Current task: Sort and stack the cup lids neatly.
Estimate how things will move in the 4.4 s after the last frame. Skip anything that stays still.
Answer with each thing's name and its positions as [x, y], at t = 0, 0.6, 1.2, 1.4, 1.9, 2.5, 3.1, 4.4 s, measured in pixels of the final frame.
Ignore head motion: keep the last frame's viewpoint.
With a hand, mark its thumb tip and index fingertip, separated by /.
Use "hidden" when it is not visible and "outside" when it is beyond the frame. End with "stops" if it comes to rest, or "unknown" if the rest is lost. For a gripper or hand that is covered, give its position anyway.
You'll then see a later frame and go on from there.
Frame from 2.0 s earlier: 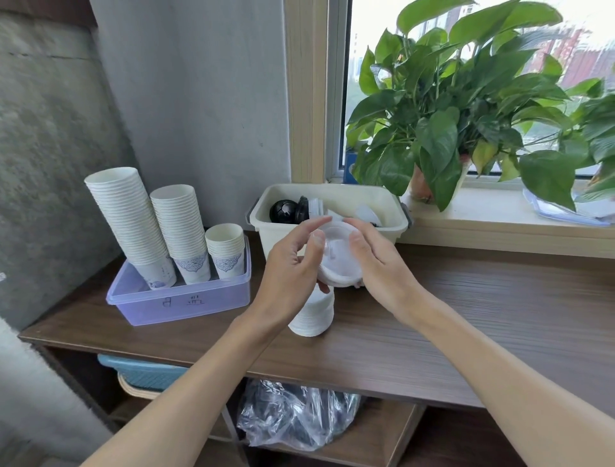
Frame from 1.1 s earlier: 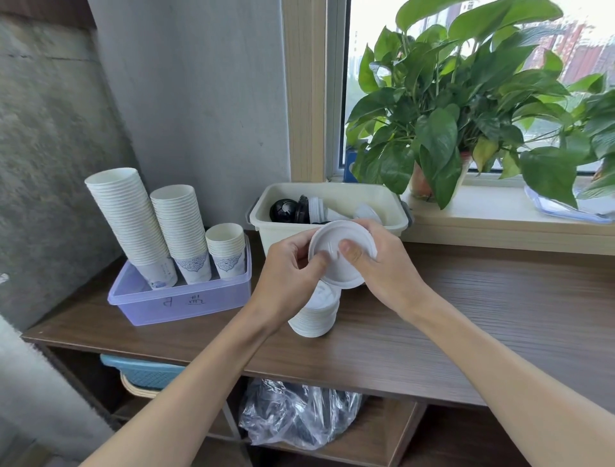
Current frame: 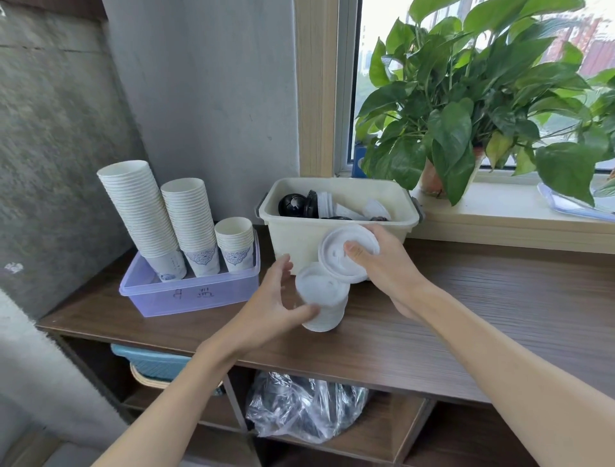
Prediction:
short stack of white cup lids: [348, 253] [322, 276] stops
left hand: [322, 309]/[290, 254] [328, 310]/[314, 270] [308, 278]/[313, 248] [323, 283]/[323, 258] [323, 281]/[321, 255] [318, 280]/[316, 259] [325, 287]/[317, 259] [349, 252]/[349, 228]
right hand: [345, 239]/[345, 229] [322, 264]/[321, 260] [318, 272]/[320, 263] [324, 271]/[323, 248] [326, 274]/[324, 248] [324, 273]/[315, 257] [325, 275]/[326, 254] [405, 244]/[401, 223]

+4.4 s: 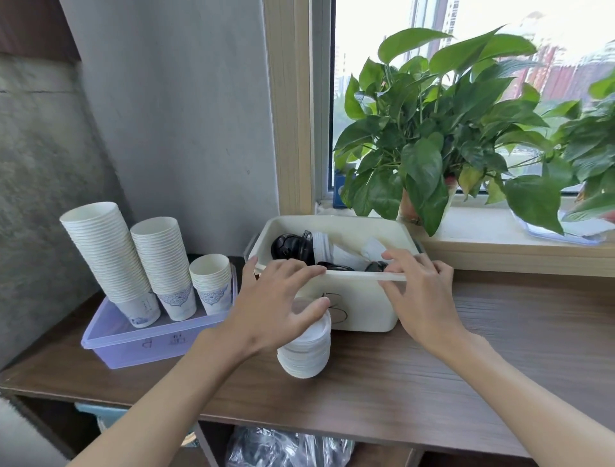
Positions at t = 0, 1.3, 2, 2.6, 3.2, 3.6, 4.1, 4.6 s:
main stack of white cup lids: [321, 247] [324, 241] [313, 210] [307, 215] [317, 229] [321, 220] [326, 210] [328, 219]
small bunch of white cup lids: [348, 258] [348, 250] [334, 207] hidden hidden hidden hidden hidden
left hand: [325, 296]/[327, 267] [329, 260]/[331, 238] [317, 201]/[305, 191] [303, 209]/[313, 200] [318, 219]/[311, 211] [326, 214]/[330, 211] [333, 205]/[336, 205] [331, 219]/[324, 213]
right hand: [384, 280]/[379, 259] [354, 259]/[365, 258] [335, 225]/[344, 225] [325, 213]/[319, 200] [326, 213]/[322, 205] [331, 199]/[323, 214] [330, 197]/[328, 204] [351, 221]/[351, 225]

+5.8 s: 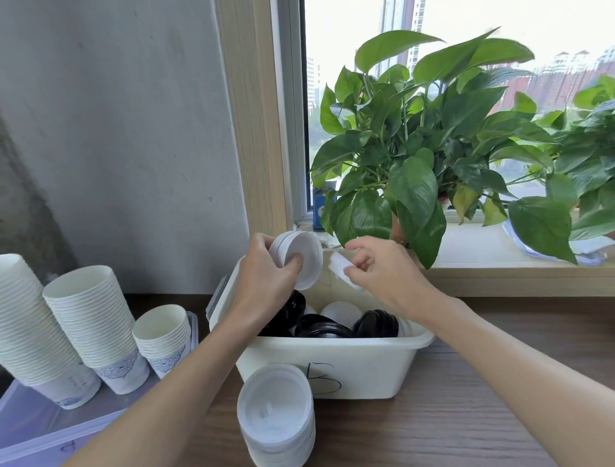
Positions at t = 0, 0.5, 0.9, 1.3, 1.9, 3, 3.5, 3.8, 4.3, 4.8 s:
main stack of white cup lids: [297, 259] [293, 244] [300, 242] [324, 256] [325, 256] [320, 269] [296, 267] [296, 269] [295, 267] [283, 260]
small bunch of white cup lids: [345, 270] [317, 240] hidden hidden hidden hidden hidden hidden hidden hidden
small bunch of white cup lids: [341, 315] [341, 315] [341, 315] [341, 315] [341, 315] [341, 315] [341, 315] [337, 311] [330, 306] [330, 278]
left hand: [299, 252]/[281, 242] [308, 244]/[293, 225] [322, 247]/[294, 213] [315, 261]/[314, 219] [323, 254]/[321, 227] [318, 265]/[320, 236] [288, 263]/[293, 232] [287, 265]/[292, 238] [286, 264]/[289, 239] [276, 259]/[274, 226]
right hand: [347, 267]/[342, 245] [319, 261]/[314, 251] [333, 256]/[315, 235] [322, 246]/[323, 227] [322, 244]/[325, 227] [317, 244]/[316, 243] [312, 268]/[314, 276] [319, 311]/[325, 281] [338, 316]/[341, 286] [337, 285]/[339, 250]

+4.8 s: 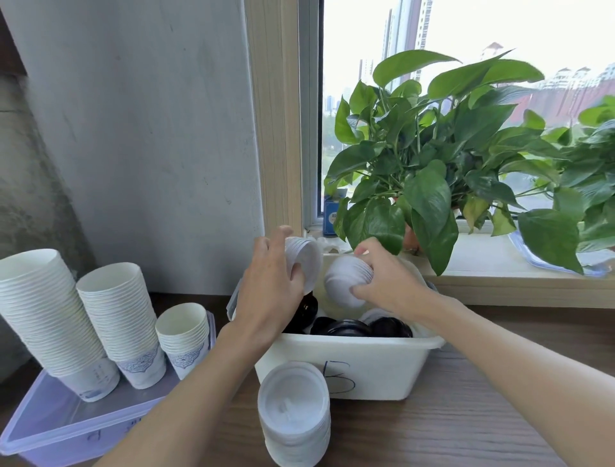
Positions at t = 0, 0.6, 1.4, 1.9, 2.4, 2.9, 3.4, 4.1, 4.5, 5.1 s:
main stack of white cup lids: [303, 263] [305, 250] [322, 247] [313, 249] [324, 256] [322, 262] [320, 265] [324, 266] [325, 267] [332, 272]
small bunch of white cup lids: [348, 281] [338, 251] hidden hidden hidden hidden hidden hidden hidden hidden
left hand: [296, 262]/[294, 230] [322, 261]/[305, 223] [320, 255]/[303, 225] [330, 247]/[305, 229] [319, 245]/[320, 231] [310, 248]/[315, 234] [310, 252]/[306, 238] [320, 248]/[303, 228] [323, 249]/[303, 227] [332, 262]/[322, 239]
right hand: [352, 288]/[354, 255] [327, 273]/[342, 256] [323, 263]/[333, 217] [329, 286]/[313, 230] [340, 235]/[326, 227] [328, 250]/[327, 221] [322, 254]/[326, 227] [332, 240]/[337, 225] [336, 239]/[341, 230] [331, 239]/[345, 220]

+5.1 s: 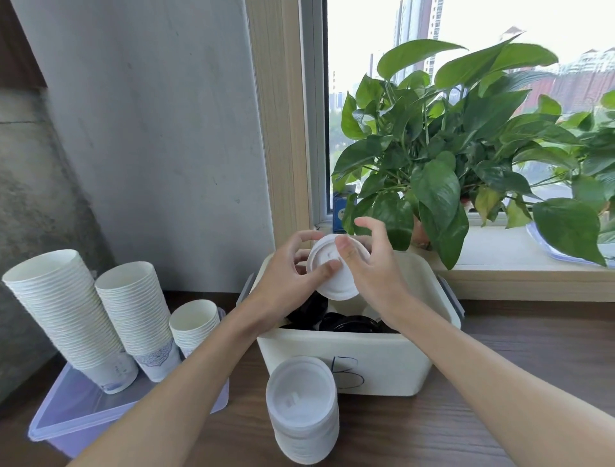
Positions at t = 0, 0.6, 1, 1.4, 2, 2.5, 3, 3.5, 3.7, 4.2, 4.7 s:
main stack of white cup lids: [338, 267] [337, 264] [332, 260] [324, 262] [325, 263] [308, 259] [305, 254] [300, 251] [303, 249] [307, 247] [316, 252]
small bunch of white cup lids: hidden hidden hidden hidden hidden hidden [330, 309] [358, 277] [359, 253] [342, 233] hidden
left hand: [338, 257]/[327, 234] [338, 259]/[329, 234] [330, 261]/[329, 232] [324, 262]/[319, 232] [325, 264]/[319, 233] [306, 261]/[297, 230] [301, 255]/[291, 224] [301, 253]/[287, 223] [303, 251]/[293, 220] [314, 236]/[301, 219] [318, 225]/[302, 229]
right hand: [336, 234]/[350, 215] [334, 239]/[352, 223] [329, 239]/[340, 214] [358, 271]/[362, 269] [356, 319]/[361, 285] [315, 320]/[324, 289] [322, 321]/[326, 291] [351, 271]/[361, 240] [353, 252]/[371, 214] [327, 257]/[340, 223] [340, 231]/[330, 214]

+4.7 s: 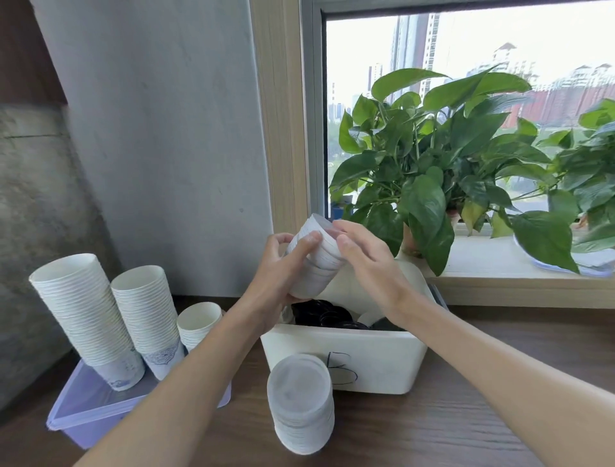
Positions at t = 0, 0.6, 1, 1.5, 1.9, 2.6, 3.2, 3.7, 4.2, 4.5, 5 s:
main stack of white cup lids: [314, 258] [332, 252] [333, 257] [340, 264] [344, 267] [356, 274] [372, 293] [382, 343] [392, 404] [381, 406] [367, 411]
left hand: [317, 233]/[302, 237] [325, 230]/[318, 235] [313, 227]/[327, 232] [327, 247]/[335, 242] [335, 237]/[347, 239] [359, 261]/[356, 236] [368, 279]/[370, 261] [373, 318]/[380, 298] [396, 414]/[367, 342] [380, 403]/[362, 344] [346, 370]/[340, 323]
right hand: [336, 239]/[327, 224] [345, 232]/[323, 230] [335, 250]/[322, 233] [340, 252]/[334, 237] [354, 227]/[332, 242] [368, 243]/[351, 242] [372, 268]/[371, 272] [361, 398]/[398, 281] [367, 439]/[400, 361] [361, 441]/[389, 362] [351, 452]/[374, 374]

